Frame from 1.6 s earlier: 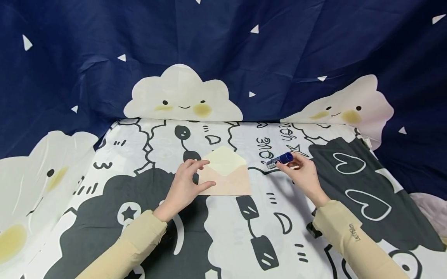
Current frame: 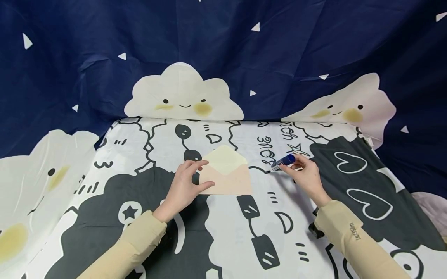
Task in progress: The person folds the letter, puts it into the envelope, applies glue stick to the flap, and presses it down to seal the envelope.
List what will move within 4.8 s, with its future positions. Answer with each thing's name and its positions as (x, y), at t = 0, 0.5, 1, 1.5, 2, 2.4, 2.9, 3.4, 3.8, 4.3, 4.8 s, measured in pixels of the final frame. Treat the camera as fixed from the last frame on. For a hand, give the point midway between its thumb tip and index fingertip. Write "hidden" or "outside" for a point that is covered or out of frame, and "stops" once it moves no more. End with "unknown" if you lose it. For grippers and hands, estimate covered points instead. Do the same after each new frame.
right hand: (288, 164) (287, 165) (286, 166) (286, 166) (284, 165) (282, 163) (281, 163) (281, 162) (280, 163) (287, 156) (281, 153)

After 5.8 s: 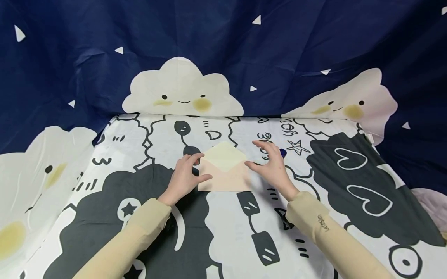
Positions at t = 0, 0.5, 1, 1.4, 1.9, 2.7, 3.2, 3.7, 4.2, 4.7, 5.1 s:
right hand: (254, 152) (251, 158) (250, 163) (249, 166) (248, 169) (248, 170) (248, 171) (248, 172) (248, 170) stops

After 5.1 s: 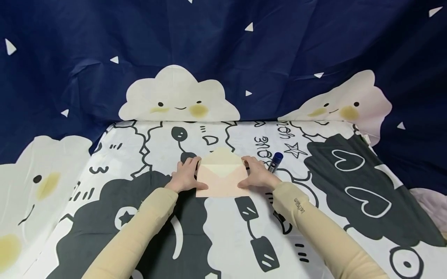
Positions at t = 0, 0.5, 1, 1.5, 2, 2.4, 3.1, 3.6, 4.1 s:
left hand: (210, 171) (213, 174) (214, 175) (214, 177) (215, 177) (216, 178) (217, 180) (218, 181) (219, 183)
right hand: (245, 171) (245, 173) (244, 174) (243, 175) (242, 176) (241, 177) (240, 179) (238, 183) (237, 184)

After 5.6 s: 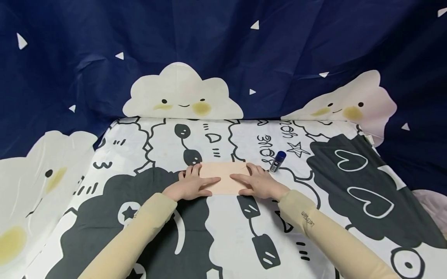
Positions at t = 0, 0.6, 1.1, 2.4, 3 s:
peach paper envelope: (225, 178) (225, 176) (224, 171) (224, 163) hidden
left hand: (221, 185) (219, 181) (219, 176) (219, 169) unknown
right hand: (240, 183) (241, 179) (241, 174) (240, 166) unknown

